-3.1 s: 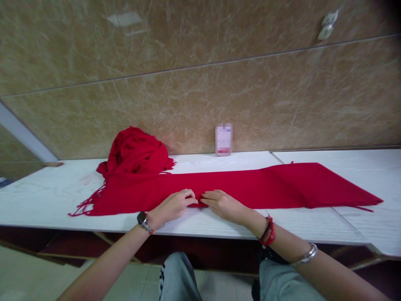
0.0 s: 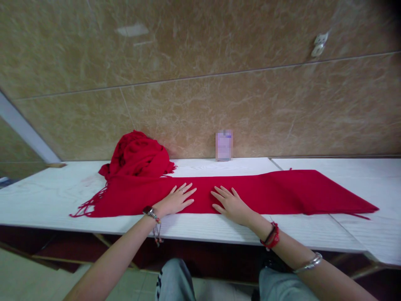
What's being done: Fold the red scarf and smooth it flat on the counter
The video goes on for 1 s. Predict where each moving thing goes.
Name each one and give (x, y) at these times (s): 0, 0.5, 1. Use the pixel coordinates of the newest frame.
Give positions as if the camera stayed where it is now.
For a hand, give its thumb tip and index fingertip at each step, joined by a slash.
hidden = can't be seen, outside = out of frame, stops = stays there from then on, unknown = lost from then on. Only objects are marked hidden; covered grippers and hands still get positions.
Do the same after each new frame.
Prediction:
left hand: (193, 201)/(197, 190) (198, 197)/(201, 187) (199, 193)/(201, 184)
right hand: (213, 205)/(210, 193) (216, 199)/(214, 189) (220, 195)/(220, 184)

